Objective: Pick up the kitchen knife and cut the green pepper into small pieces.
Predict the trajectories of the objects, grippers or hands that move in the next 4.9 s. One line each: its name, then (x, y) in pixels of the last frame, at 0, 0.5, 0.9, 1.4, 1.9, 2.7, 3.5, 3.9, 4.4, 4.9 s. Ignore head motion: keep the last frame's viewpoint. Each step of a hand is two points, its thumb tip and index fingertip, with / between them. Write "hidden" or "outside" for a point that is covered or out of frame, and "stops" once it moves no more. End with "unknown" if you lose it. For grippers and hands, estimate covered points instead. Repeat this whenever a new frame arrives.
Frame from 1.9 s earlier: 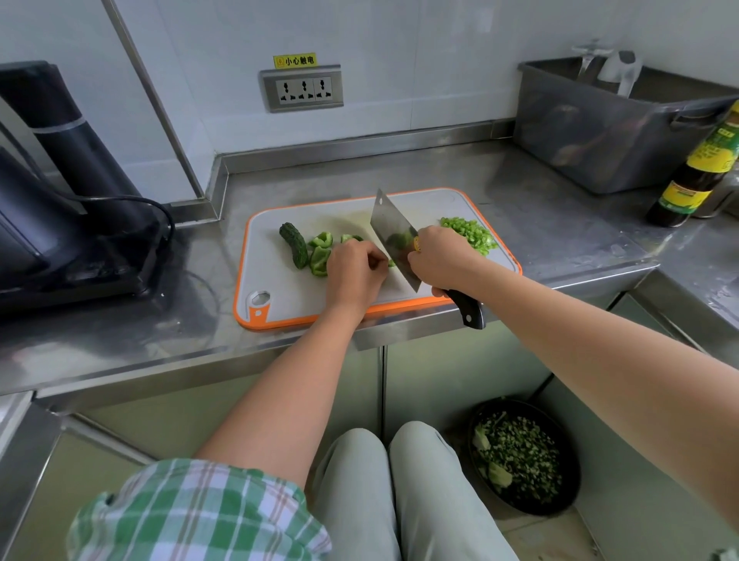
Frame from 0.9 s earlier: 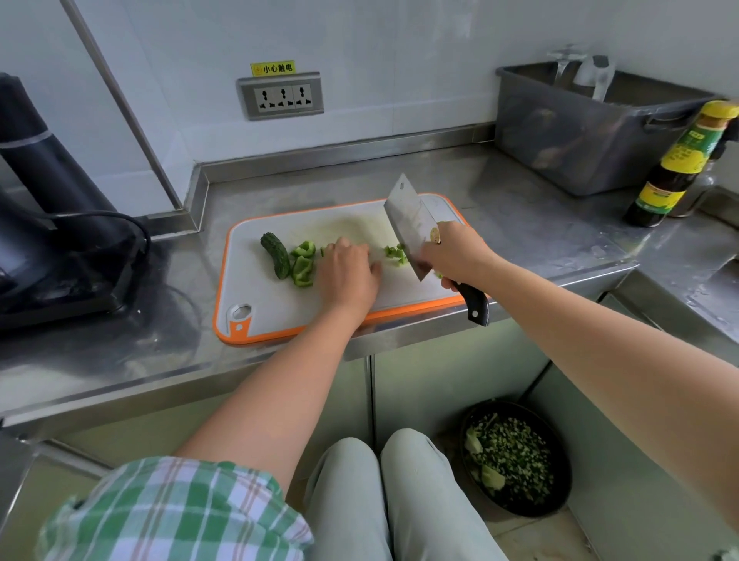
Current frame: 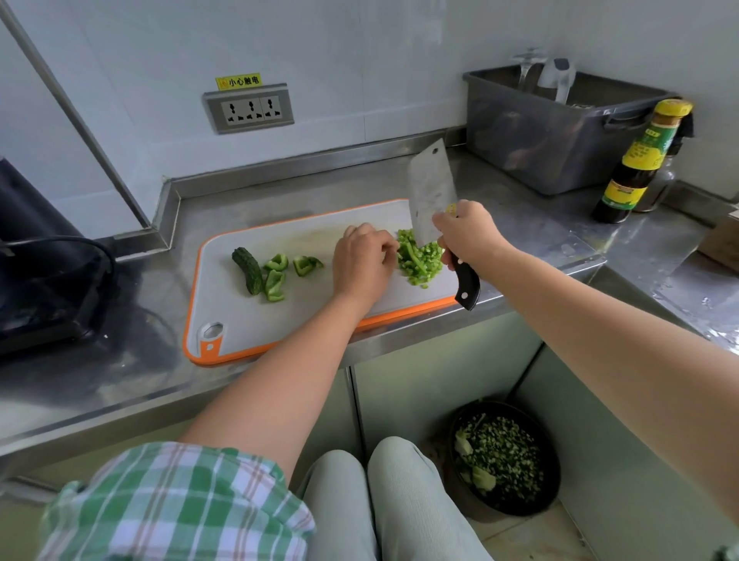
cleaver with black handle: (439, 212) (447, 215) (396, 234) (369, 256) (365, 259) (361, 252) (361, 261) stops
green pepper strips: (401, 241) (407, 239) (363, 262) (347, 279) stops
pile of diced green pepper: (419, 259) (427, 254) (399, 259) stops
left hand: (386, 251)/(394, 250) (403, 251)/(405, 243) (346, 260)/(349, 255) (338, 284)/(345, 277) (338, 283)/(346, 277) (341, 284)/(348, 277) (342, 285)/(345, 283) (341, 284)/(345, 281) (336, 288)/(347, 282) (341, 283)/(349, 280)
right hand: (443, 219)/(445, 225) (450, 219)/(450, 222) (407, 245)/(409, 253) (391, 259)/(391, 266) (386, 262)/(386, 269) (378, 258)/(382, 264) (384, 269)/(381, 272) stops

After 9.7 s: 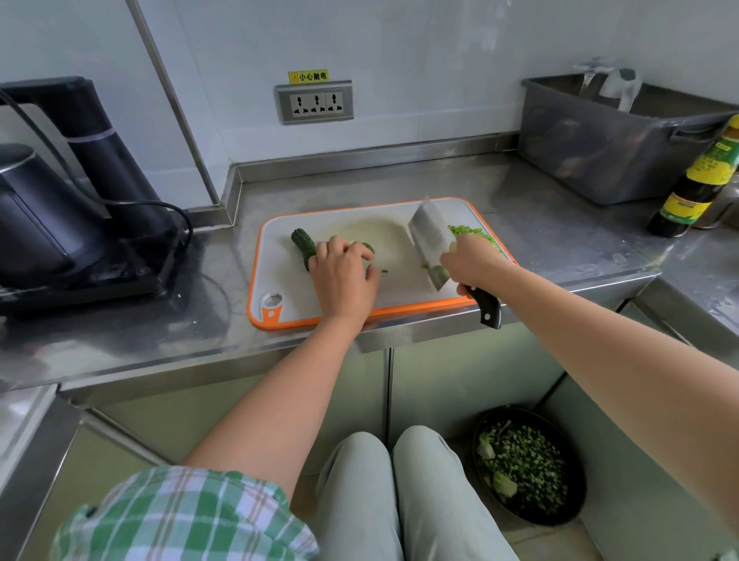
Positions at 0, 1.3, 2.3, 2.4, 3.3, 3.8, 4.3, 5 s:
cleaver with black handle: (438, 251) (405, 256) (457, 248) (447, 239) (426, 243) (398, 239) (425, 217) (474, 202)
left hand: (365, 268)/(367, 260) (354, 261)/(353, 253) (381, 249)/(390, 251) (398, 235)/(400, 249) (401, 210)/(420, 232) (376, 212)/(388, 233) (416, 197)/(424, 220) (426, 250)/(434, 249)
right hand: (457, 261)/(455, 265) (413, 266)/(415, 273) (476, 259)/(468, 264) (465, 246)/(460, 243) (449, 231)/(446, 211) (461, 220)/(448, 219) (435, 254)/(434, 234) (477, 231)/(475, 231)

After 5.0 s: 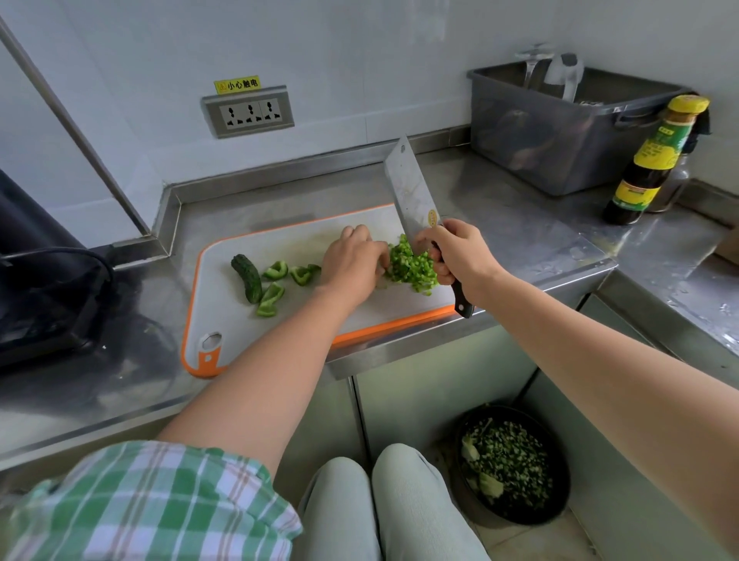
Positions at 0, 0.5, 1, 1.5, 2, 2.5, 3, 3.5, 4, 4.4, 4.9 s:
cleaver with black handle: (420, 211) (414, 213) (391, 262) (388, 260) (371, 252) (372, 251) (367, 256) (364, 257) (372, 252) (367, 273) (362, 275)
thin green pepper strip: hidden hidden (347, 266) (361, 282) (359, 283) (359, 283) (356, 284) (356, 284) (355, 279) hidden hidden
left hand: (379, 264)/(387, 262) (379, 257)/(373, 249) (337, 267)/(331, 271) (351, 282)/(352, 282) (350, 283)/(351, 283) (349, 282)/(351, 282) (348, 282)/(352, 282) (347, 281)/(351, 282) (344, 278)/(347, 277) (306, 286)/(307, 268) (296, 281)/(290, 263)
right hand: (427, 242)/(425, 241) (427, 241)/(431, 246) (414, 274)/(409, 285) (404, 273)/(409, 282) (390, 266)/(390, 270) (392, 264)/(392, 269) (389, 268)/(388, 272) (383, 267)/(384, 273) (391, 265)/(389, 268) (385, 284)/(385, 290) (378, 279)/(381, 287)

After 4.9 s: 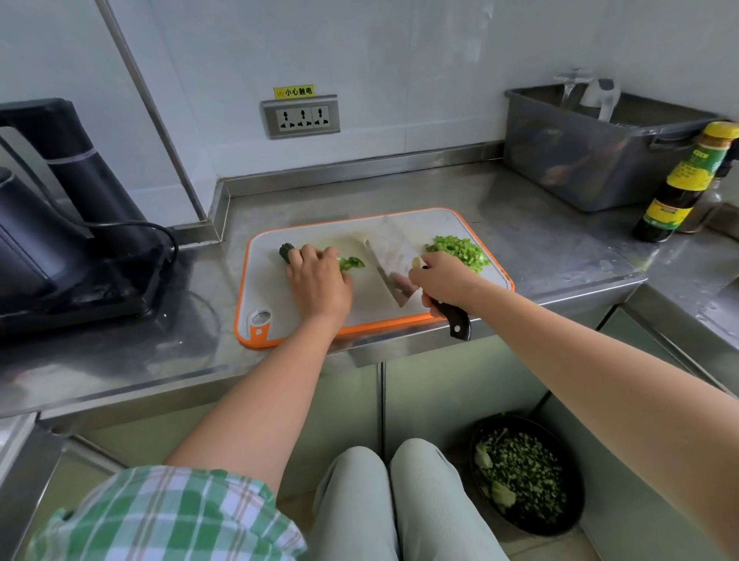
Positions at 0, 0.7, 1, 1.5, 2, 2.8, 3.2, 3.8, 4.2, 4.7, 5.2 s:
cleaver with black handle: (403, 267) (439, 240) (418, 236) (414, 243) (406, 244) (412, 254) (420, 253) (409, 252) (409, 253) (401, 268) (398, 273)
left hand: (338, 271)/(333, 254) (380, 264)/(389, 256) (397, 222)/(405, 252) (394, 236)/(404, 256) (386, 234)/(395, 250) (350, 269)/(351, 258) (378, 259)/(384, 258) (382, 278)/(374, 273) (378, 280)/(383, 276) stops
right hand: (417, 273)/(421, 280) (452, 254)/(452, 260) (432, 262)/(432, 241) (455, 231)/(432, 222) (448, 236)/(449, 226) (424, 270)/(422, 272) (436, 268)/(443, 280) (428, 272)/(428, 274) (425, 268)/(428, 265) (416, 276)/(420, 272) (416, 283)/(418, 285)

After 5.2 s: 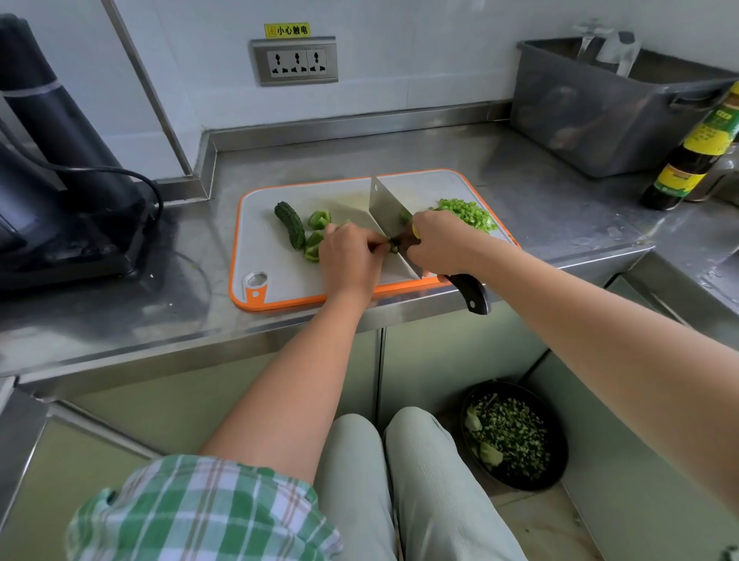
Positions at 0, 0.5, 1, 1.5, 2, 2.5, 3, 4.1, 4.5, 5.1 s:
cleaver with black handle: (405, 234) (408, 222) (403, 226) (404, 233) (408, 204) (434, 212) (411, 228) (406, 220) (397, 220) (410, 231)
left hand: (382, 240)/(387, 241) (384, 243)/(387, 241) (381, 244)/(387, 244) (383, 243)/(389, 242) (382, 242)/(387, 246) (382, 236)/(397, 228) (387, 238)/(387, 234) (381, 237)/(386, 236) (382, 241)/(386, 236) (341, 236)/(338, 220)
right hand: (423, 245)/(425, 247) (427, 243)/(431, 240) (423, 241)/(421, 237) (419, 247)/(424, 241) (423, 225)/(425, 221) (438, 234)/(445, 229) (429, 241)/(429, 236) (428, 236)/(426, 233) (419, 239)/(417, 237) (424, 245)/(426, 248)

